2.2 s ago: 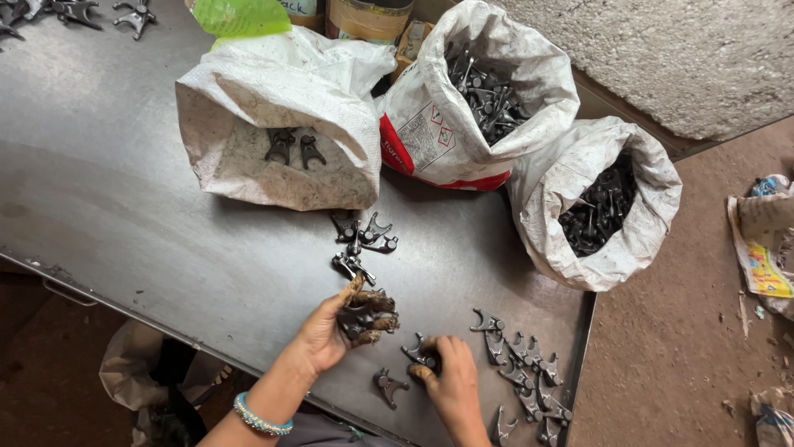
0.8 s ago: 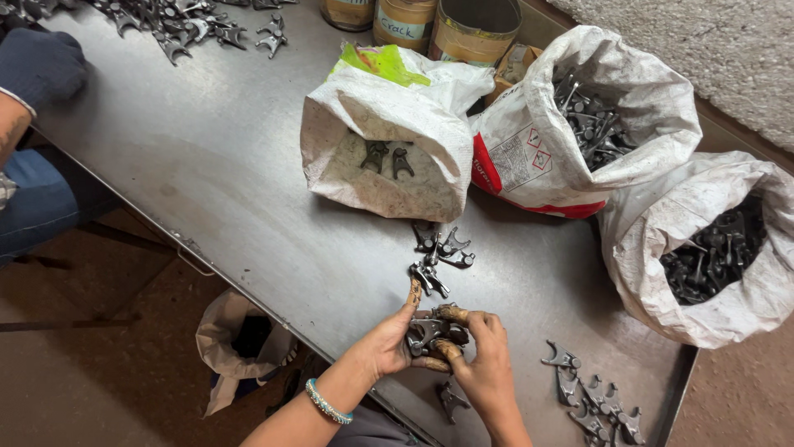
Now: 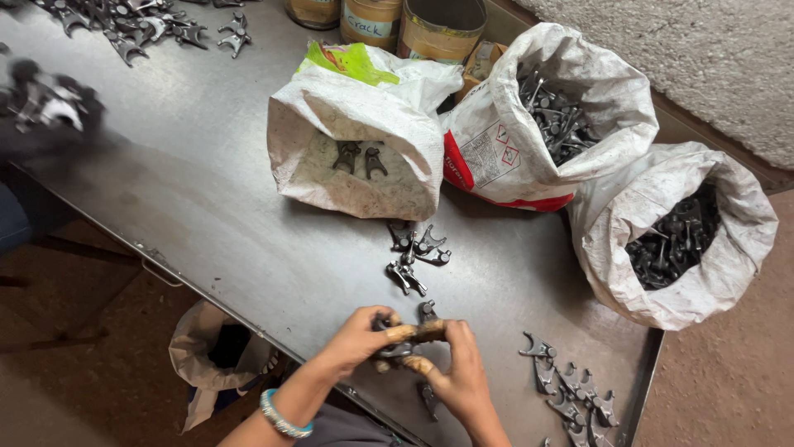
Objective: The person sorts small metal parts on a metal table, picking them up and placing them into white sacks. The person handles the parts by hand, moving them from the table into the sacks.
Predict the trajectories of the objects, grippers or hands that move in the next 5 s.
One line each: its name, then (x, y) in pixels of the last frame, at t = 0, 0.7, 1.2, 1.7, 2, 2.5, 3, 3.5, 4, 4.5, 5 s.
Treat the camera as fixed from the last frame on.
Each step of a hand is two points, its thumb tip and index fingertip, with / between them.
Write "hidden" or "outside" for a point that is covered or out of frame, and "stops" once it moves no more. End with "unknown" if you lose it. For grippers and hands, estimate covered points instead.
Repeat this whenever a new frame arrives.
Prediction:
shiny metal shift fork: hidden hidden hidden hidden hidden hidden hidden hidden hidden (380, 355) (383, 400)
bunch of metal shift forks: hidden (167, 378) (192, 342) (415, 348) (412, 347) (365, 308) (367, 305) (415, 320) (411, 323) (393, 313) (402, 311)
metal shift fork: hidden (433, 310) (460, 331) (456, 341) (452, 333) hidden hidden hidden hidden hidden hidden
metal shift fork: hidden hidden hidden hidden hidden (422, 320) (456, 329) (477, 337) (473, 331) (441, 295) hidden
left hand: (407, 327)/(401, 328) (205, 357)/(183, 369) (209, 315)/(215, 316) (437, 333)/(436, 334) (427, 320)/(432, 326) (375, 293)/(377, 290) (384, 310)/(377, 292) (436, 325)/(437, 312) (434, 320)/(441, 313) (403, 301)/(418, 294) (401, 301)/(412, 292)
right hand: (416, 360)/(434, 328) (430, 319)/(436, 297) (462, 340)/(474, 321) (476, 343)/(475, 321) (465, 334)/(459, 328) (412, 321)/(436, 305) (472, 323)/(467, 305) (495, 340)/(491, 316) (490, 339)/(493, 317) (468, 313)/(460, 277) (479, 352)/(499, 337)

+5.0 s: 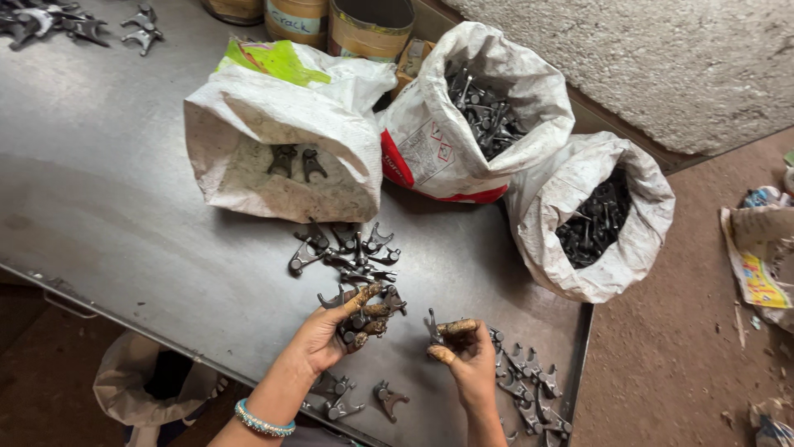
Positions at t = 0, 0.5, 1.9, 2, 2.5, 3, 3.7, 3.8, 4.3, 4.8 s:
bunch of metal shift forks: (355, 314) (356, 320) (88, 383) (151, 367) (346, 328) (361, 329) (295, 253) (305, 257) (355, 286) (353, 312)
metal shift fork: (434, 330) (443, 330) (413, 322) (415, 326) (422, 328) (383, 321) hidden hidden hidden hidden
metal shift fork: hidden (388, 299) (388, 299) (388, 299) (388, 299) (388, 299) (420, 318) (429, 323) (443, 331) (406, 301)
left hand: (353, 303)/(364, 293) (363, 309)/(373, 303) (136, 373)/(141, 370) (189, 357)/(190, 363) (364, 315)/(372, 321) (360, 311)/(375, 307) (311, 257)/(305, 250) (323, 262)/(316, 254) (374, 289)/(375, 277) (339, 289)/(355, 286)
right hand: (433, 345)/(452, 328) (457, 339)/(451, 327) (427, 329)/(432, 300) (430, 334)/(434, 303) (437, 328)/(431, 313) (395, 313)/(394, 309) (428, 329)/(441, 304) (443, 336)/(453, 303) (450, 332)/(447, 312) (410, 300)/(414, 289)

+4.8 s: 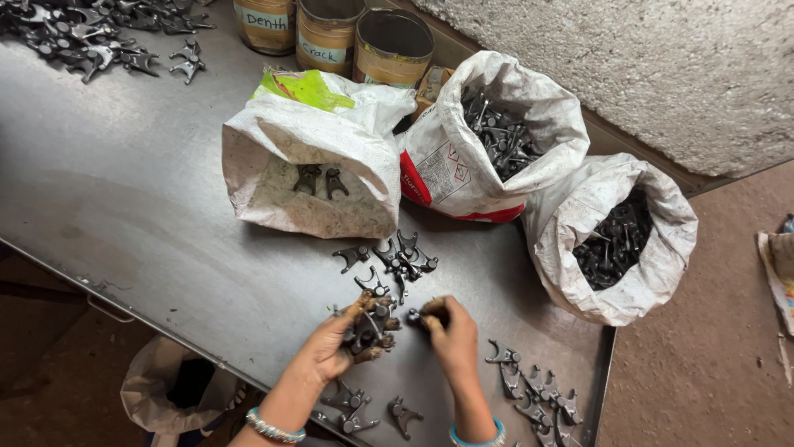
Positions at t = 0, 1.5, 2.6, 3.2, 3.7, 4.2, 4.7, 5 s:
bunch of metal shift forks: (370, 328) (381, 348) hidden hidden hidden hidden hidden hidden
metal shift fork: (422, 318) (435, 347) hidden hidden hidden hidden hidden hidden
shiny metal shift fork: hidden hidden hidden (435, 334) (430, 363) (425, 366) (422, 358) (413, 344)
left hand: (357, 304)/(373, 302) (385, 324)/(403, 327) (365, 290)/(350, 242) (391, 319)/(384, 262) (414, 351)/(419, 341) (403, 357)/(406, 354) (400, 356)/(403, 351) (394, 346)/(395, 340)
right hand: (426, 317)/(430, 306) (461, 341)/(450, 346) (416, 283)/(411, 272) (435, 348)/(453, 326) (437, 376)/(463, 349) (439, 383)/(472, 351) (437, 380)/(469, 350) (426, 387)/(453, 355)

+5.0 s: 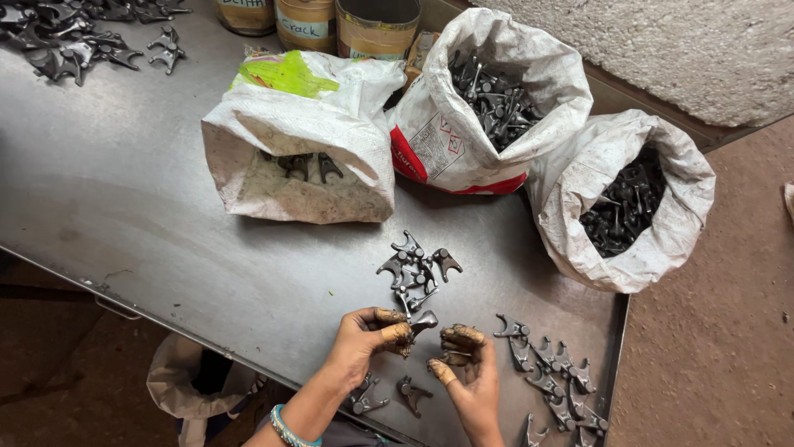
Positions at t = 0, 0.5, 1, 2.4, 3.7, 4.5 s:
shiny metal shift fork: (421, 323) (425, 341) (427, 340) (265, 394) (433, 325) (392, 333)
left hand: (402, 326)/(402, 320) (405, 358)/(400, 351) (408, 356)/(402, 346) (270, 394)/(252, 384) (416, 320)/(415, 320) (383, 299)/(400, 306)
right hand: (437, 364)/(462, 331) (442, 360)/(455, 330) (438, 364)/(450, 330) (405, 408)/(415, 362) (453, 332)/(450, 316) (449, 340)/(451, 328)

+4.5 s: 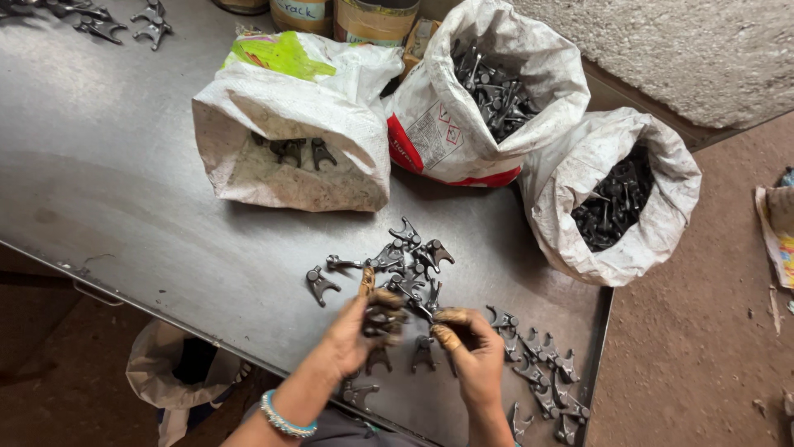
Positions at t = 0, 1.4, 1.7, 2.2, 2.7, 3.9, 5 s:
brownish metal shift fork: (423, 355) (457, 340) (430, 334) (410, 331) hidden hidden hidden
bunch of metal shift forks: hidden (390, 323) (398, 354) (398, 345) (370, 309) (380, 333) (369, 333)
metal shift fork: hidden hidden hidden hidden (465, 341) (468, 321) hidden
left hand: (373, 289)/(390, 296) (413, 328)/(401, 314) (402, 324)/(413, 330) (385, 306)/(412, 323) (353, 281)/(378, 289) (395, 324)/(400, 325) (359, 305)/(380, 307)
right hand: (439, 330)/(441, 318) (473, 344)/(470, 325) (458, 335)/(448, 324) (428, 354)/(436, 330) (444, 340)/(463, 329) (487, 334)/(476, 322) (437, 304)/(448, 276)

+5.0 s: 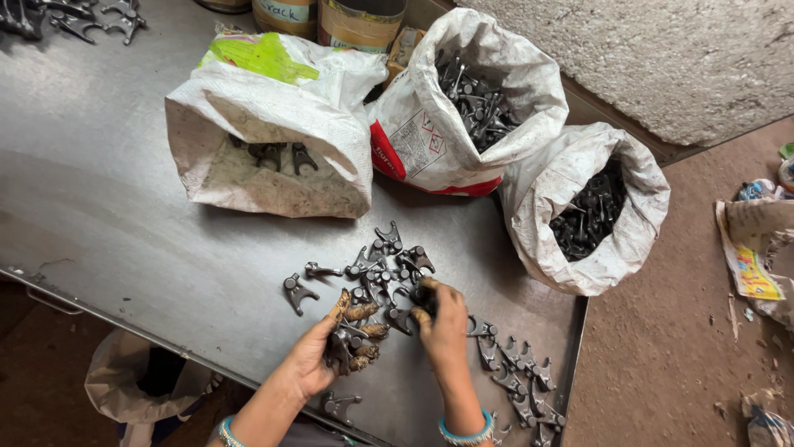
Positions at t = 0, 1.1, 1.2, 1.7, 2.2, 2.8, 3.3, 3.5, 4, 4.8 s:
bunch of metal shift forks: (347, 341) (279, 161) (265, 158) stops
metal shift fork: (399, 319) (399, 319) (399, 319) (371, 327) (424, 329) hidden hidden hidden hidden hidden
bunch of metal shift forks: hidden hidden hidden (317, 310) (330, 298) (357, 339) (338, 334) (340, 343) (370, 343) (342, 330)
shiny metal shift fork: hidden hidden hidden hidden hidden (393, 316) (407, 350) (407, 348) (419, 331) (428, 336)
left hand: (338, 313)/(360, 315) (258, 152)/(284, 137) (294, 179)/(306, 170) (318, 293)/(323, 291) (344, 315)/(333, 274) (348, 304)/(366, 320) (339, 311)/(352, 299) (358, 331)/(361, 304) (371, 314)/(380, 317) (325, 290)/(352, 306)
right hand: (417, 312)/(429, 284) (393, 329)/(403, 305) (395, 333)/(409, 312) (372, 342)/(379, 317) (440, 338)/(433, 333) (403, 338)/(411, 320) (399, 366)/(416, 353) (404, 366)/(422, 355) (443, 335)/(443, 332) (443, 346)/(451, 313)

